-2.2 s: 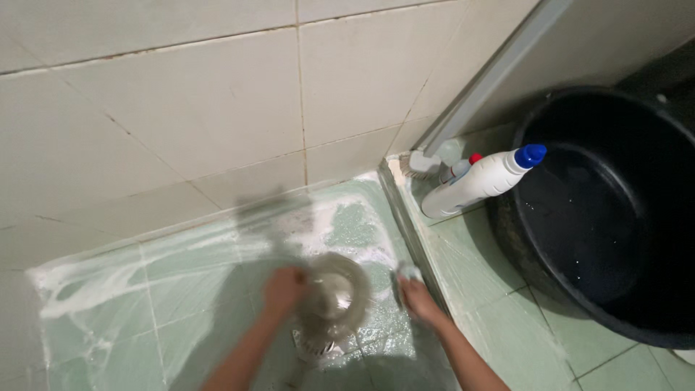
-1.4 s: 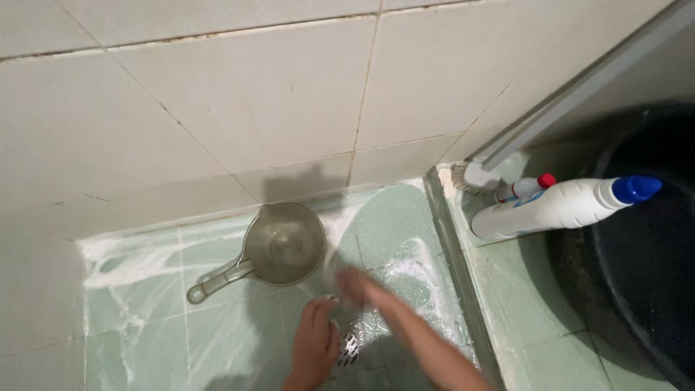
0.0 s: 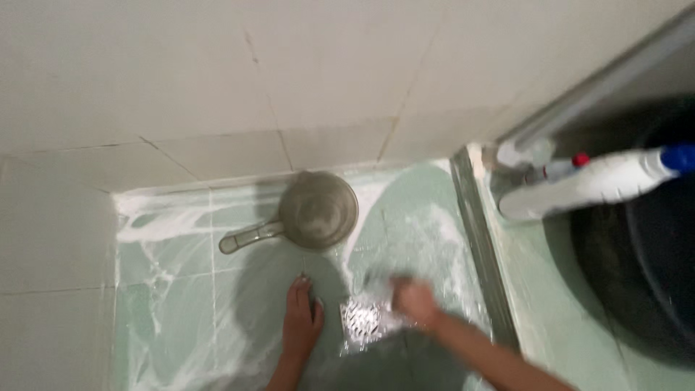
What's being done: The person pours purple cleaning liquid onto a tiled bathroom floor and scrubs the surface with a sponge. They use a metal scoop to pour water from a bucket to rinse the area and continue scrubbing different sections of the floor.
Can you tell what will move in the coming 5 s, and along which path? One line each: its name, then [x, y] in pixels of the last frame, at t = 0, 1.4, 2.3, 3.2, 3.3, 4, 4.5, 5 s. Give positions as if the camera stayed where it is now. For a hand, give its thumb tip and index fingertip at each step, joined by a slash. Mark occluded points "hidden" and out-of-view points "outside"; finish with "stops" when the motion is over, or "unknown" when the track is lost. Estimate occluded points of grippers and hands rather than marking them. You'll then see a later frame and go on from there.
white and gray hand scrub brush: [383, 291] [364, 336] [361, 300] [420, 272] [454, 233] [450, 169] [480, 241] [542, 289]
right hand: [391, 295]/[388, 283] [370, 339]/[369, 331] [367, 298]/[364, 284] [406, 276]/[411, 264] [430, 250]/[446, 240] [441, 172]/[443, 182] [474, 250]/[476, 247] [529, 293]/[533, 299]

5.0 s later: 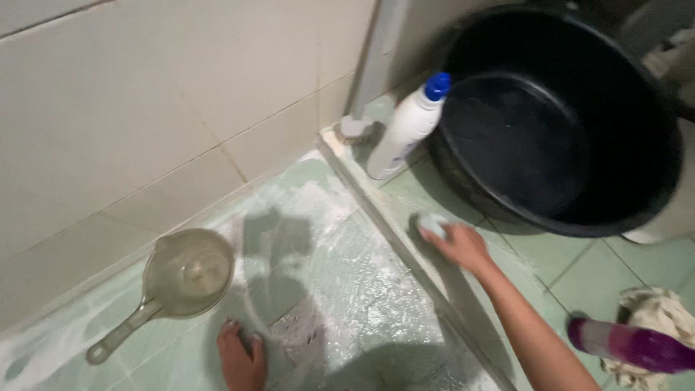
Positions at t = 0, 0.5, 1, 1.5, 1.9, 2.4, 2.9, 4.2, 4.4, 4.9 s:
white and gray hand scrub brush: [433, 227] [409, 204] [387, 193] [412, 215] [428, 225] [509, 271] [431, 301] [434, 295] [402, 251] outside
left hand: [254, 339]/[237, 325] [252, 339]/[234, 327] [253, 336]/[236, 320] [298, 307]/[293, 282] [310, 299]/[310, 277] [278, 308]/[292, 286] [337, 275]/[345, 260] [337, 299]/[354, 268] [358, 297]/[367, 267] [337, 284]/[347, 257]
right hand: [423, 236]/[433, 238] [387, 203]/[408, 207] [377, 202]/[398, 200] [392, 217]/[409, 223] [407, 223]/[427, 230] [484, 260]/[506, 270] [427, 315]/[438, 300] [411, 296]/[416, 289] [379, 251]/[385, 246] outside/[504, 389]

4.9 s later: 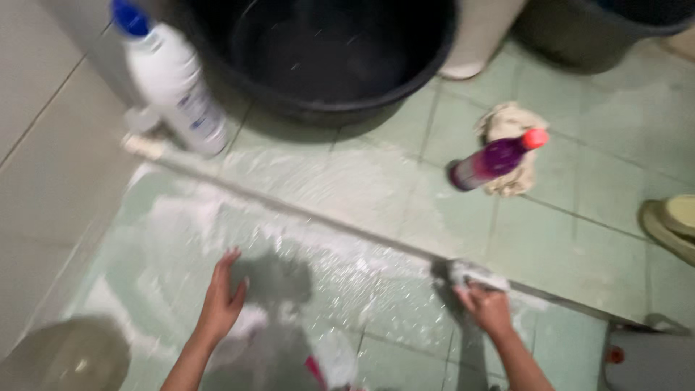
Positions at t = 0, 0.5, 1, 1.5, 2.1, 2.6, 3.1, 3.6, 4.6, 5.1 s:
white and gray hand scrub brush: [477, 278] [466, 251] [575, 281] [561, 284] [545, 279] [533, 281] [555, 288] [554, 282] [605, 251] [588, 271]
left hand: [244, 282]/[238, 252] [353, 245]/[381, 217] [389, 243]/[424, 203] [494, 250]/[531, 210] [499, 247]/[527, 210] [493, 253]/[522, 216] [489, 255]/[519, 217] [492, 254]/[521, 216] [494, 257]/[523, 215] [499, 263]/[529, 214]
right hand: [454, 288]/[462, 279] [449, 264]/[461, 258] [556, 283]/[566, 279] [579, 301]/[562, 302] [559, 294]/[545, 290] [565, 300]/[551, 290] [568, 301]/[550, 299] [573, 293]/[551, 295] [592, 247]/[597, 261] [583, 260]/[600, 280]

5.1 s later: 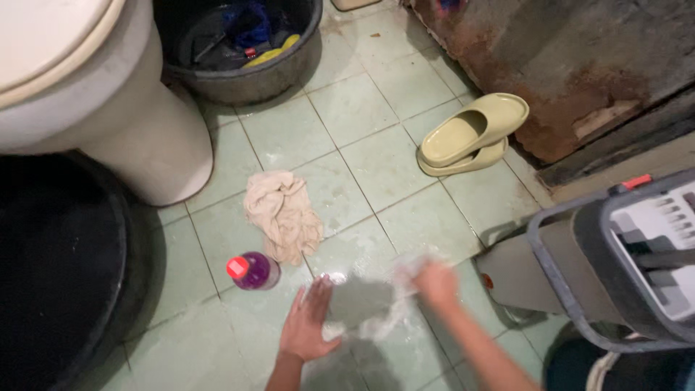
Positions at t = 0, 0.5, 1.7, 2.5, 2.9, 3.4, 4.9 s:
white and gray hand scrub brush: [414, 269] [422, 253] [371, 290] [364, 258] [372, 253] hidden [375, 279]
crumpled beige rag: [282, 215] [282, 215] [282, 215] [282, 215] [279, 205] [148, 170] hidden
right hand: [401, 269]/[426, 270] [411, 256]/[433, 258] [374, 288]/[392, 282] [349, 258]/[368, 254] [299, 239]/[296, 217] [157, 157]/[164, 143] [376, 281]/[377, 263]

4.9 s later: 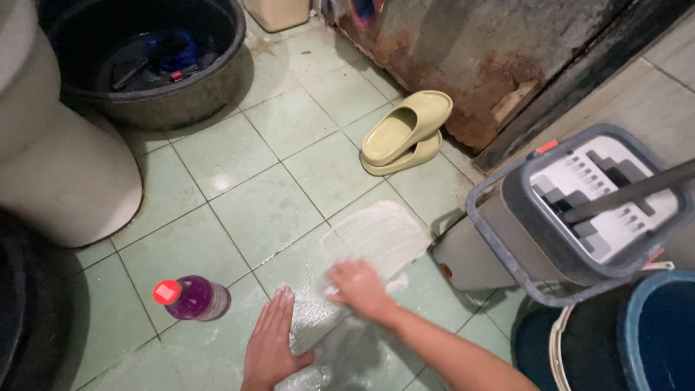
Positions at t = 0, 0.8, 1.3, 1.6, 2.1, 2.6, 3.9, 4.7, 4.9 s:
white and gray hand scrub brush: [340, 285] [392, 209] [378, 196] [349, 242] [355, 209] [339, 204] [322, 292] [362, 289] [385, 283]
left hand: [311, 353]/[291, 290] [308, 363]/[290, 303] [310, 365]/[292, 299] [307, 359]/[289, 297] [303, 360]/[287, 301] [306, 363]/[289, 303] [306, 359]/[297, 317] outside outside
right hand: [342, 287]/[341, 268] [371, 211]/[393, 208] [361, 209]/[378, 207] [342, 236]/[360, 229] [341, 213]/[353, 211] [323, 214]/[342, 211] [312, 302]/[332, 290] [372, 300]/[357, 268] [392, 298]/[389, 262]

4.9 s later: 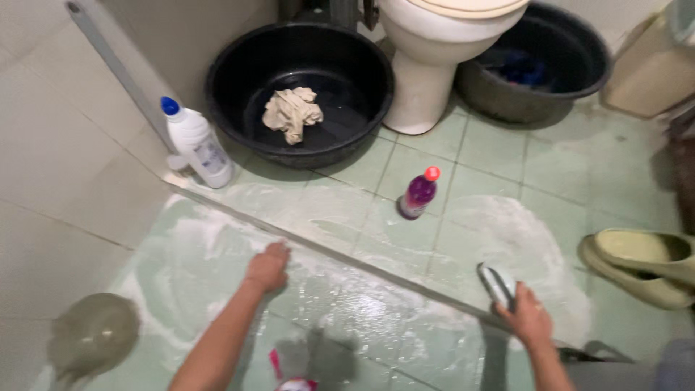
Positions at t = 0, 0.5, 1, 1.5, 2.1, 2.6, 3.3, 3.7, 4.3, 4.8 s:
white and gray hand scrub brush: [498, 287] [455, 261] [439, 283] [497, 268] [491, 264] [480, 250] [438, 244] [428, 259] [372, 387] outside
pink detergent sachet: [293, 383] [293, 383] [306, 362] [400, 274] [470, 204] [470, 204] [470, 204] [470, 204] hidden hidden
left hand: [281, 275]/[286, 250] [283, 296]/[281, 280] [303, 354]/[313, 342] [397, 263]/[401, 257] [424, 282]/[424, 261] [407, 249]/[413, 240] [442, 288]/[468, 275] [436, 312]/[463, 309] [408, 354]/[430, 366] outside
right hand: [494, 300]/[515, 278] [456, 269]/[466, 247] [448, 298]/[445, 269] [496, 276]/[516, 259] [494, 277]/[504, 255] [482, 265]/[491, 246] [435, 251]/[438, 243] [421, 265]/[429, 264] [359, 367]/[383, 377] outside

